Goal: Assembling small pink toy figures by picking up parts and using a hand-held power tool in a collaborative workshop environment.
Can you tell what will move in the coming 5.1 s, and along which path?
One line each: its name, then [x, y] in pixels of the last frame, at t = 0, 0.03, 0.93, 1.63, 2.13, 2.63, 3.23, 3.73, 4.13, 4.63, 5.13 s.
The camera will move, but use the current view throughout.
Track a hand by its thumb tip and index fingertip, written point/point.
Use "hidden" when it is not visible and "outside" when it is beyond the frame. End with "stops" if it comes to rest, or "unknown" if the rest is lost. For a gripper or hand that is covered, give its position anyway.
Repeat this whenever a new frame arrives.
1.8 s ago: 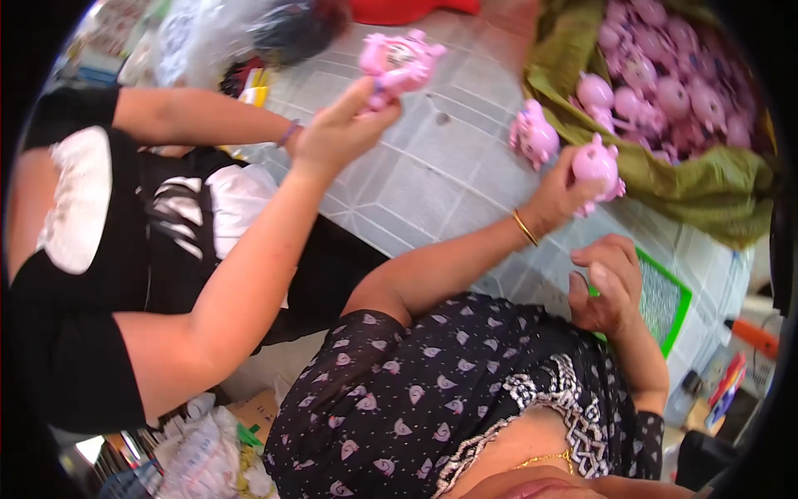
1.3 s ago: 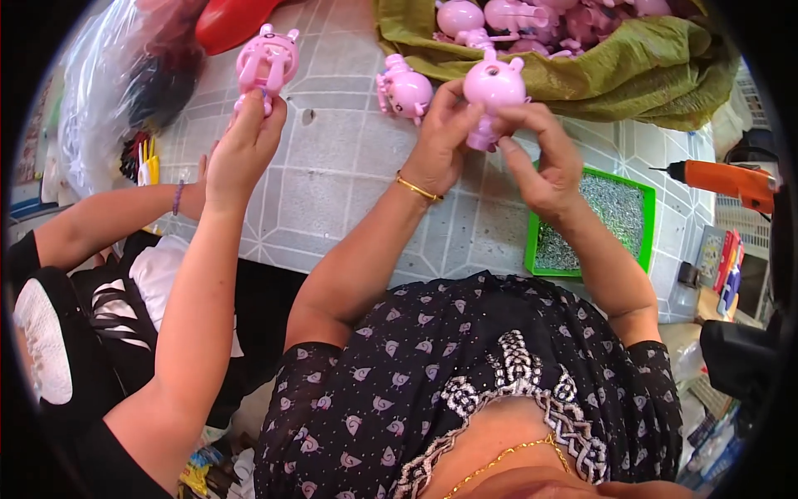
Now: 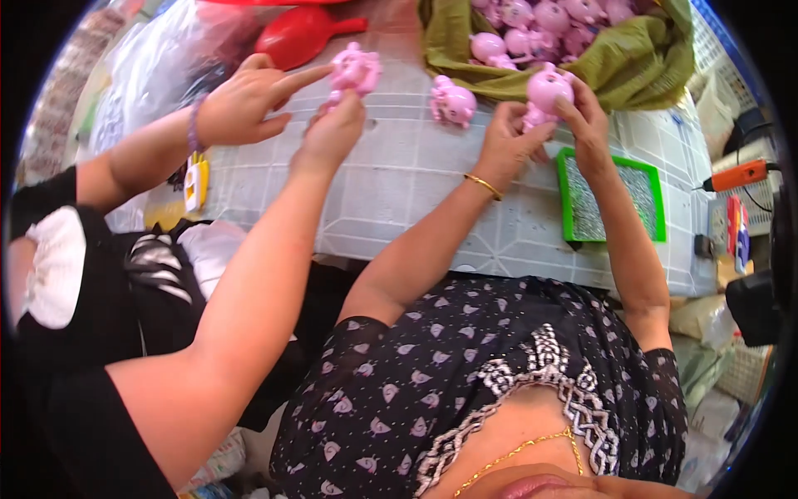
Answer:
pink toy figure: [547, 95] [545, 93] [542, 90] [534, 87] [534, 96] [523, 93] [527, 92] [523, 92] [513, 89] [511, 91] [524, 90]
left hand: [545, 123]/[527, 105] [543, 121]/[530, 110] [521, 101]/[528, 102] [532, 116]/[522, 94] [526, 118]/[526, 110] [519, 114]/[518, 107] [522, 112]/[518, 101] [524, 114]/[518, 104] [520, 113]/[515, 104] [514, 112]/[511, 105] [527, 117]/[517, 101]
right hand: [555, 91]/[553, 70] [558, 94]/[555, 71] [576, 93]/[567, 62] [537, 62]/[539, 74] [576, 71]/[550, 68] [574, 78]/[555, 75] [570, 80]/[554, 75] [562, 83]/[546, 77] [554, 87]/[540, 81] [571, 82]/[560, 70] [573, 82]/[559, 70]

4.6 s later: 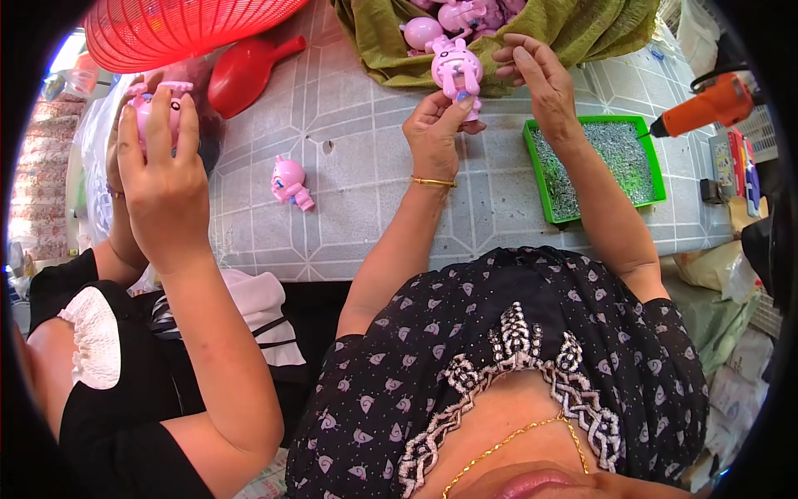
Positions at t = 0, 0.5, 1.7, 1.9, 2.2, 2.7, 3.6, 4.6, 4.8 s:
left hand: [465, 99]/[462, 90] [479, 102]/[467, 85] [484, 102]/[464, 82] [484, 102]/[463, 81] [485, 102]/[464, 82] [483, 100]/[458, 81] [481, 112]/[451, 90] [458, 90]/[442, 74] [458, 92]/[436, 74]
right hand: [519, 50]/[506, 38] [521, 49]/[504, 38] [487, 76]/[486, 46] [482, 79]/[483, 45] [479, 83]/[483, 46] [476, 86]/[481, 48] [469, 89]/[471, 48] [484, 66]/[455, 78] [482, 68]/[453, 80]

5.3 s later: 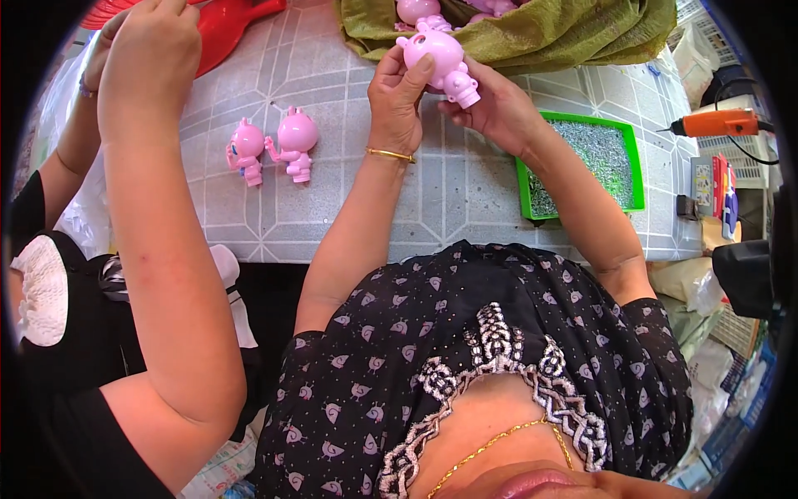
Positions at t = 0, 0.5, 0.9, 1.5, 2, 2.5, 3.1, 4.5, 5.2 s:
pink toy figure: [440, 64] [420, 53] [431, 58] [450, 72] [452, 73] [452, 75] [449, 72] [349, 123] [349, 123]
pink toy figure: hidden [146, 25] [146, 25] [146, 25] [146, 25] [146, 25] [146, 25] [438, 52] [421, 70]
left hand: [428, 60]/[419, 40] [418, 53]/[397, 36] [445, 66]/[408, 35] [467, 84]/[438, 44] [459, 84]/[437, 46] [457, 86]/[439, 46] [460, 82]/[435, 42] [401, 53]/[408, 45] [391, 50]/[412, 46]
right hand: [469, 58]/[438, 71] [452, 80]/[443, 73] [449, 90]/[445, 73] [489, 83]/[459, 40] [493, 85]/[467, 39] [493, 88]/[471, 44] [481, 81]/[473, 41] [489, 56]/[469, 46] [471, 61]/[439, 69]

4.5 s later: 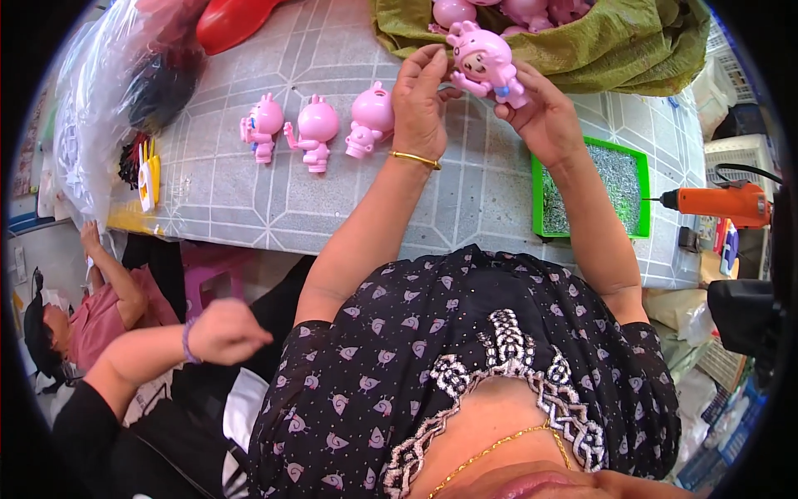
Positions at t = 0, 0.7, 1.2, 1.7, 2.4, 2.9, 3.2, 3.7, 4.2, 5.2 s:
pink toy figure: [484, 64] [461, 78] [470, 85] [462, 95] [463, 100] stops
left hand: [437, 55]/[444, 48] [426, 51]/[446, 49] [442, 66]/[426, 51] [482, 86]/[451, 53] [480, 100]/[460, 58] [533, 132]/[536, 104] [547, 201]/[543, 199] [545, 247]/[532, 236] [545, 243]/[534, 232] [544, 237]/[531, 229]
right hand: [523, 72]/[503, 58] [504, 74]/[471, 77] [466, 101]/[457, 84] [449, 114]/[454, 97] [491, 131]/[499, 111] [530, 243]/[527, 225] [553, 247]/[555, 233] [551, 241]/[554, 230] [561, 235]/[562, 226] [638, 162]/[632, 157]

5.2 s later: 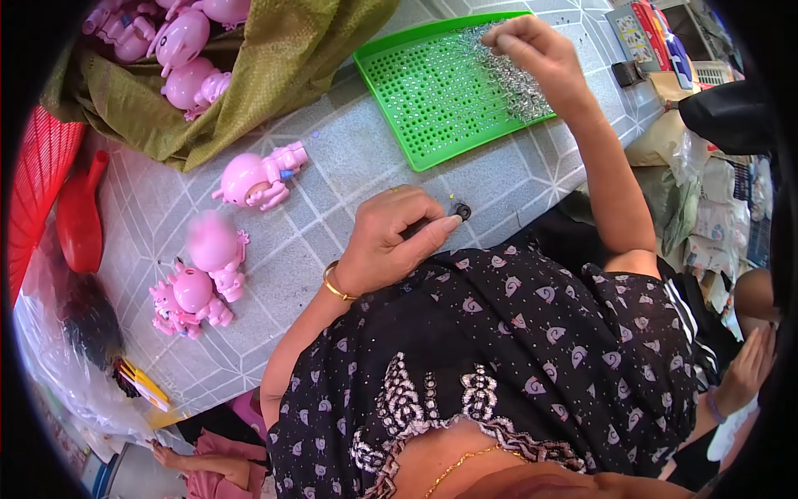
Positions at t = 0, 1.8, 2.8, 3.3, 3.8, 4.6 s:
right hand: [505, 39]/[494, 38] [518, 71]/[516, 52] [557, 37]/[537, 34] [539, 43]/[529, 43] [458, 205]/[460, 193] [470, 186]/[464, 189]

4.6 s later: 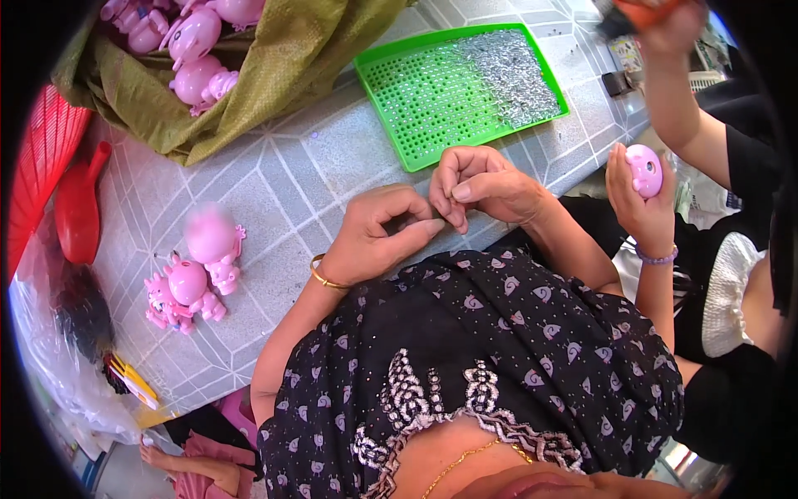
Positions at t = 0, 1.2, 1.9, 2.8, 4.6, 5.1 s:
left hand: [433, 228]/[424, 225] [407, 204]/[401, 209] [407, 205]/[401, 210] unknown
right hand: [458, 189]/[453, 193] [468, 179]/[464, 188] stops

